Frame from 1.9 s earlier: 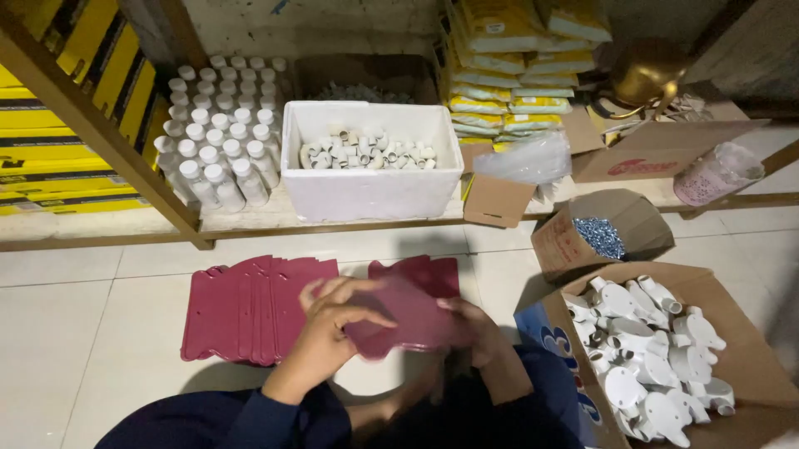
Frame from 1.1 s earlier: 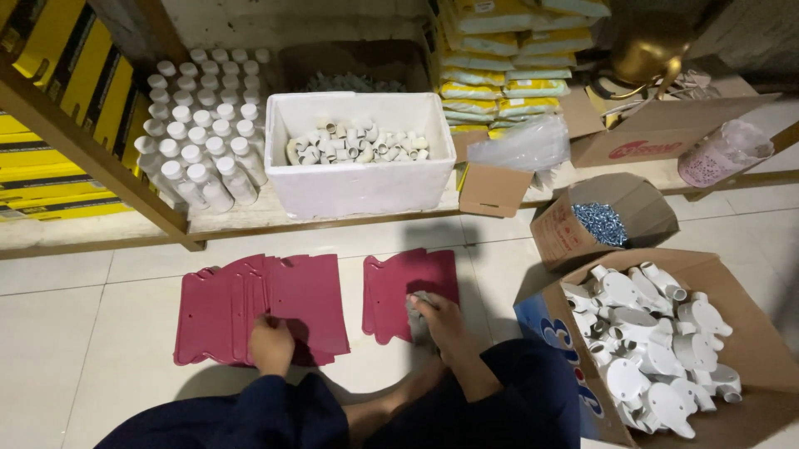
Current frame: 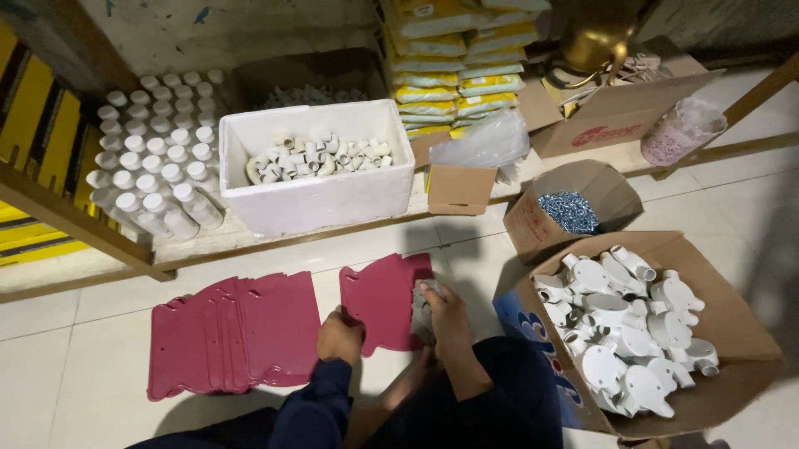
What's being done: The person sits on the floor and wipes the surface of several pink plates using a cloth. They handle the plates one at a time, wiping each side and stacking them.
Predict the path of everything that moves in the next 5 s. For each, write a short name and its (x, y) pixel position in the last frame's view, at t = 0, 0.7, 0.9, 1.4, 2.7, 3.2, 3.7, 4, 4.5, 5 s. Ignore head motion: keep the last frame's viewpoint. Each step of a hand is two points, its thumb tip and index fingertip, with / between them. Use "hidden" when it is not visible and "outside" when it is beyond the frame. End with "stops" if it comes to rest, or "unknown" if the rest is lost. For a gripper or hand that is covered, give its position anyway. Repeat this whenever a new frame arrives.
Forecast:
grey cloth: (423, 314) (389, 298) (367, 302) (366, 264) (397, 300) (447, 289) (456, 339) (436, 306) (380, 267) (405, 256)
pink plastic plate: (385, 302) (350, 335) (326, 357) (317, 389) (324, 339) (293, 317) (381, 337) (352, 353) (356, 358) (366, 355)
left hand: (363, 327)/(350, 324) (339, 300)/(366, 297) (326, 306)/(358, 293) (318, 321)/(335, 312) (305, 305)/(346, 285) (272, 293)/(299, 274) (333, 323)/(331, 276) (320, 320)/(325, 309) (321, 325)/(328, 316) (323, 330)/(333, 322)
right hand: (419, 282)/(437, 289) (385, 317)/(395, 299) (358, 328)/(350, 286) (365, 291)/(358, 255) (382, 331)/(386, 288) (447, 305)/(439, 278) (434, 305)/(427, 300) (415, 304)/(421, 280) (378, 282)/(368, 256) (393, 284)/(410, 248)

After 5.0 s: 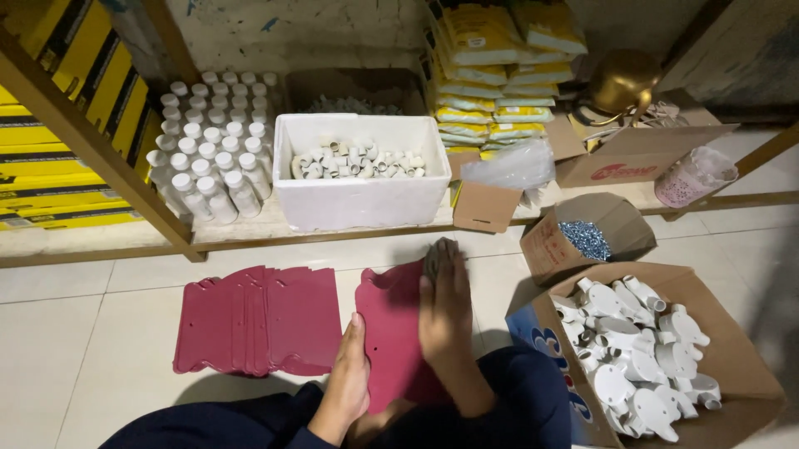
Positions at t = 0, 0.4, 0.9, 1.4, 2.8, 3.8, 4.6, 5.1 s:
grey cloth: (439, 256) (368, 332) (415, 327) hidden (428, 313) (451, 304) (390, 289) (424, 254)
pink plastic plate: (407, 337) (387, 297) (376, 281) (415, 324) (318, 307) (307, 318) stops
pink plastic plate: (429, 283) (429, 283) (429, 283) (429, 283) (429, 283) (447, 286) (454, 322) (446, 345)
left hand: (353, 319)/(357, 315) (323, 295)/(351, 291) (304, 283)/(335, 270) (394, 351)/(396, 329) (293, 339)/(282, 312) (380, 324)/(372, 317) (379, 375)/(381, 328) (380, 385)/(385, 328)
right hand: (426, 280)/(445, 250) (364, 372)/(354, 332) (410, 352)/(400, 325) (468, 286)/(439, 303) (432, 310)/(421, 303) (457, 283)/(460, 283) (360, 324)/(347, 289) (417, 278)/(414, 240)

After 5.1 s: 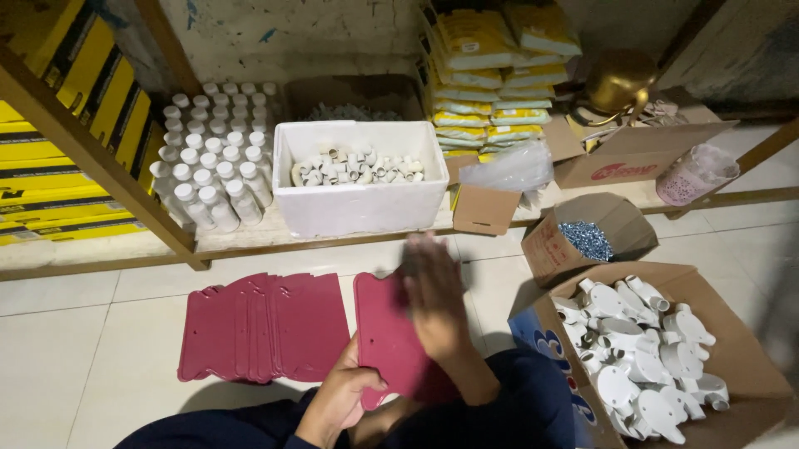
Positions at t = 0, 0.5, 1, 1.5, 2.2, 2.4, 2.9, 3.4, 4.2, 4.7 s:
grey cloth: (422, 256) (399, 313) (424, 304) (442, 326) (486, 314) (491, 309) (389, 313) (412, 281) (405, 329) (453, 317)
pink plastic plate: (406, 337) (402, 304) (393, 295) (381, 281) (406, 362) (407, 353) (405, 321) (406, 340) (394, 294) (360, 278)
left hand: (382, 387)/(387, 330) (349, 314)/(380, 297) (344, 306)/(376, 290) (329, 296)/(361, 282) (353, 354)/(369, 283) (345, 316)/(386, 324) (342, 314)/(370, 307) (353, 329)/(358, 333) (335, 302)/(360, 290) (338, 302)/(338, 287)
right hand: (416, 279)/(412, 242) (366, 346)/(357, 306) (418, 327)/(420, 289) (421, 355)/(416, 319) (469, 314)/(466, 299) (471, 301)/(481, 280) (372, 344)/(360, 302) (390, 307)/(390, 266) (383, 362)/(379, 320) (467, 311)/(459, 308)

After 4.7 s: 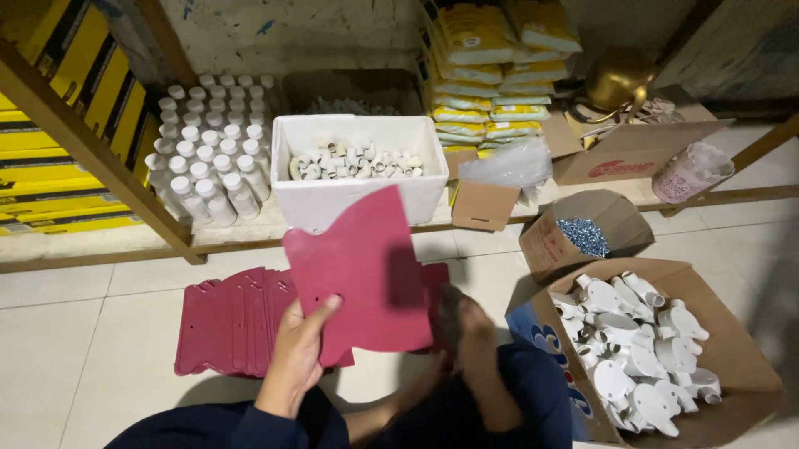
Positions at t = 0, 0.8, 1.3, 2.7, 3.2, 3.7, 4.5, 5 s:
grey cloth: (449, 314) (448, 308) (455, 323) (447, 319) (448, 320) (378, 322) (424, 260) (392, 334)
pink plastic plate: (358, 274) (391, 304) (307, 307) (302, 320) stops
pink plastic plate: (433, 287) (433, 287) (433, 287) (433, 287) (432, 295) (410, 313) (394, 356) (385, 321)
left hand: (335, 299)/(335, 283) (351, 310)/(347, 330) (280, 300)/(276, 320) (402, 333)/(378, 322) (394, 331)/(380, 313) (384, 366)/(382, 304) (380, 396)/(390, 346) (331, 316)/(366, 317)
right hand: (464, 308)/(455, 306) (428, 308)/(433, 295) (447, 299)/(449, 302) (441, 301)/(450, 299) (447, 295)/(447, 297) (376, 343)/(360, 321) (423, 279)/(418, 247) (362, 379)/(348, 339)

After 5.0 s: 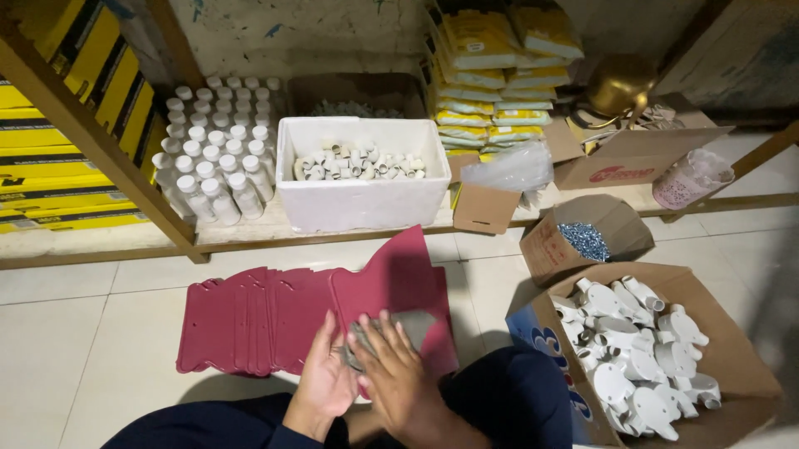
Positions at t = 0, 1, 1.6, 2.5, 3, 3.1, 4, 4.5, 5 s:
grey cloth: (393, 333) (419, 333) (419, 315) (419, 284) (403, 293) (394, 325) (395, 343) (425, 281) (442, 344)
pink plastic plate: (395, 303) (369, 287) (440, 366) (409, 327) (418, 324) (407, 308) (397, 299) (390, 317) (374, 268)
left hand: (333, 314)/(368, 316) (312, 301)/(357, 286) (405, 335)/(424, 329) (357, 321)/(359, 318) (355, 317)/(382, 300) (348, 311)/(376, 301) (346, 308)/(360, 297) (343, 313)/(365, 302) (337, 299)/(332, 276)
right hand: (363, 377)/(350, 337) (407, 367)/(395, 333) (460, 323)/(436, 315) (402, 310)/(400, 271) (380, 329)/(374, 278) (364, 368)/(355, 325) (388, 373)/(371, 332) (417, 309)/(419, 272) (449, 310)/(434, 307)

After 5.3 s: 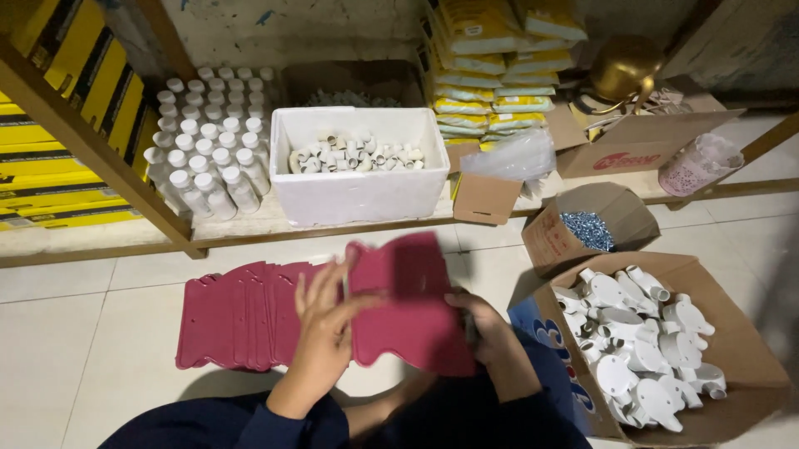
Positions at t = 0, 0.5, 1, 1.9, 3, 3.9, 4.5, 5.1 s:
grey cloth: (468, 324) (434, 312) (433, 315) (451, 303) (423, 287) (366, 294) (380, 321) (410, 318)
pink plastic plate: (409, 306) (319, 305) (309, 315) stops
pink plastic plate: (404, 294) (404, 294) (404, 294) (425, 284) (394, 297) (386, 332) (369, 315) (356, 309)
left hand: (335, 331)/(386, 300) (295, 313)/(294, 305) (303, 335)/(283, 302) (408, 318)/(383, 301) (371, 329)/(368, 300) (385, 359)/(379, 341) (338, 308)/(370, 303) (334, 297)/(364, 297)
right hand: (448, 300)/(440, 290) (432, 293)/(429, 289) (433, 293)/(430, 293) (450, 272)/(467, 280) (420, 291)/(425, 269) (362, 329)/(339, 294) (361, 359)/(348, 320) (389, 354)/(378, 323)

